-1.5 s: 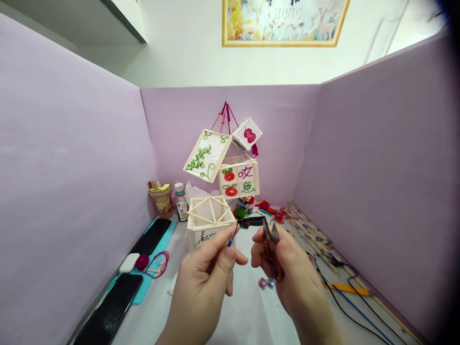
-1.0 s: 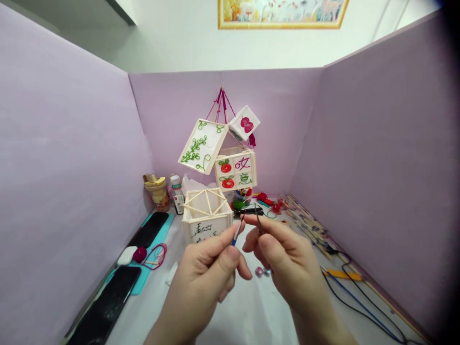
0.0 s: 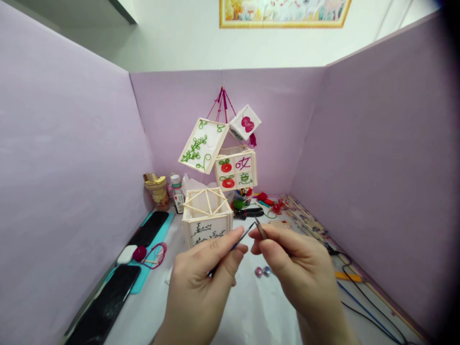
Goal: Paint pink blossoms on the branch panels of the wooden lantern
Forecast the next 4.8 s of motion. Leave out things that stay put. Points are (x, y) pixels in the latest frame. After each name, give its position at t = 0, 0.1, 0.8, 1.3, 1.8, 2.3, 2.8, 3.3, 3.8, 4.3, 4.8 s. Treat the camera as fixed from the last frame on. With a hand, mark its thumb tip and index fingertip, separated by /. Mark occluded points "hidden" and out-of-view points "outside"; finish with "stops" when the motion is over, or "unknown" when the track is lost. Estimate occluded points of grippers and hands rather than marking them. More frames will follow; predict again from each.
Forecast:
blue paintbrush: (233, 247) (233, 248) (234, 247) (235, 247) (234, 247) (233, 247) (234, 244) (236, 245) (187, 227) (173, 255) (396, 304)
orange thread snips: (262, 233) (263, 233) (263, 234) (263, 233) (263, 234) (266, 232) (264, 233) (261, 232) (274, 206) (246, 230) (251, 227)
left hand: (241, 248)/(248, 229) (240, 249)/(248, 230) (239, 250)/(248, 229) (239, 249)/(248, 230) (241, 248)/(247, 229) (238, 248)/(246, 229) (234, 246)/(246, 226) (236, 248)/(249, 229) (190, 231)/(195, 216) (160, 220)/(168, 227) (289, 281)/(283, 263)
right hand: (258, 239)/(245, 240) (258, 239)/(245, 242) (259, 239)/(247, 246) (259, 239)/(246, 243) (259, 239)/(247, 244) (261, 236)/(251, 245) (262, 238)/(250, 246) (257, 240)/(245, 255) (271, 203)/(270, 205) (250, 223)/(254, 230) (386, 294)/(355, 260)

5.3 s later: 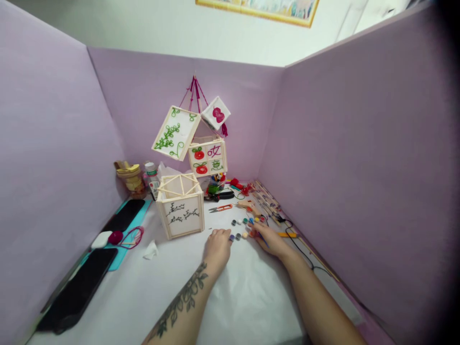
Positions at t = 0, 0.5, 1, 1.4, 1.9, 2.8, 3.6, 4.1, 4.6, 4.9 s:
blue paintbrush: (260, 235) (267, 231) (253, 238) (255, 236) (252, 232) (249, 232) (253, 224) (250, 226) (250, 232) (250, 230)
paint pot strip with pink end pot: (238, 237) (233, 235) (231, 236) (231, 238) (230, 238) (229, 237) (216, 238) (214, 235) (213, 237) (211, 238)
left hand: (230, 243)/(234, 234) (220, 237)/(222, 230) (226, 239)/(231, 232) (227, 239)/(229, 236) (227, 239)/(229, 235) (229, 235)/(234, 230) (238, 243)/(242, 237) (236, 242)/(236, 239) stops
right hand: (256, 238)/(250, 236) (261, 231)/(259, 232) (241, 239)/(243, 241) (262, 220)/(249, 236) (259, 221)/(247, 234) (245, 235)/(242, 227) (243, 240)/(240, 242) (240, 241)/(236, 241) stops

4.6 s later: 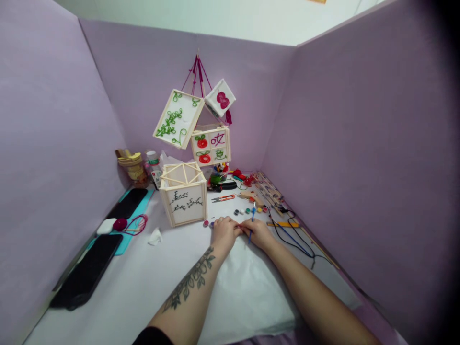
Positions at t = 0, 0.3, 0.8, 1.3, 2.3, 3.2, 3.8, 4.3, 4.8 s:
blue paintbrush: (252, 220) (252, 218) (249, 223) (250, 220) (249, 219) (250, 219) (252, 220) (262, 219) (264, 225)
right hand: (242, 227)/(238, 229) (242, 227)/(238, 230) (243, 231)/(237, 231) (242, 230)/(237, 231) (242, 229)/(237, 231) (242, 228)/(237, 231) (243, 225)/(236, 224) (250, 221)/(244, 218) (257, 229)/(248, 217)

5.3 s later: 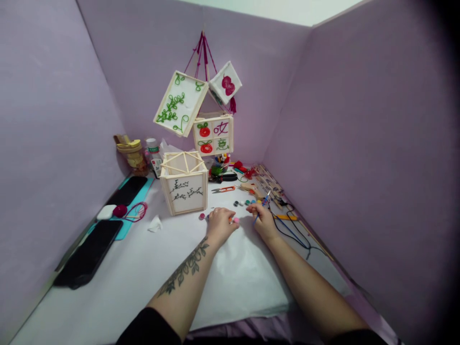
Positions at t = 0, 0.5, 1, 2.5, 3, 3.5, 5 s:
blue paintbrush: (261, 208) (247, 212) (250, 211) (246, 204) (241, 204) (241, 204) (243, 208)
paint pot strip with pink end pot: (219, 218) (218, 219) (219, 218) (221, 209) (219, 207) (217, 205) (220, 200)
left hand: (237, 224)/(236, 216) (231, 221)/(235, 216) (236, 220)/(236, 215) (232, 208)/(238, 208) (230, 205)/(234, 206) (230, 206)/(232, 206) (234, 205)/(236, 207)
right hand: (253, 208)/(248, 211) (236, 223)/(232, 219) (236, 216)/(234, 215) (232, 209)/(230, 211) (228, 206)/(223, 208) (228, 207)/(224, 206) (233, 208)/(227, 206)

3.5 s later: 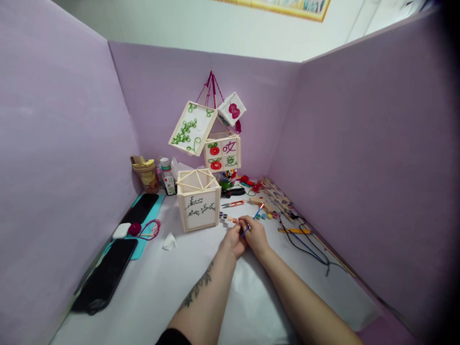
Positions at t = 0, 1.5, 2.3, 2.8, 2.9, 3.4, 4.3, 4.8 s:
blue paintbrush: (253, 218) (255, 222) (255, 223) (256, 223) (256, 224) (269, 225) (265, 215) (277, 221)
paint pot strip with pink end pot: (229, 219) (232, 214) (238, 212) (238, 213) (238, 213) (235, 217) (235, 229) (233, 229)
left hand: (242, 220)/(245, 221) (246, 219)/(249, 221) (247, 219)/(249, 220) (249, 220)/(248, 220) (250, 220)/(248, 220) (256, 222)/(252, 216) (245, 227)/(246, 232) (244, 230)/(244, 229)
right hand: (241, 222)/(236, 221) (245, 223)/(239, 220) (245, 223)/(240, 218) (246, 221)/(240, 217) (246, 219)/(242, 215) (254, 225)/(252, 217) (252, 230)/(251, 222) (284, 226)/(272, 232)

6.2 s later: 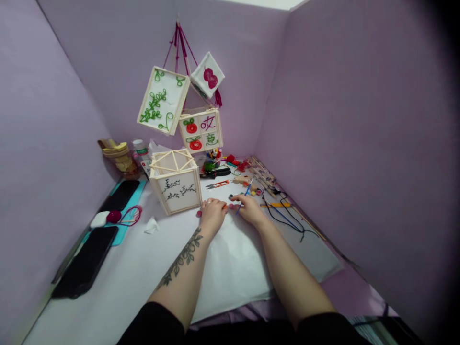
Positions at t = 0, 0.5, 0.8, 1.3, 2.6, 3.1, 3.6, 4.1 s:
left hand: (227, 209)/(227, 206) (226, 208)/(227, 207) (226, 207)/(227, 208) (227, 209)/(228, 208) (231, 212)/(230, 210) (232, 212)/(229, 207) (234, 214)/(231, 208) (230, 213)/(230, 210)

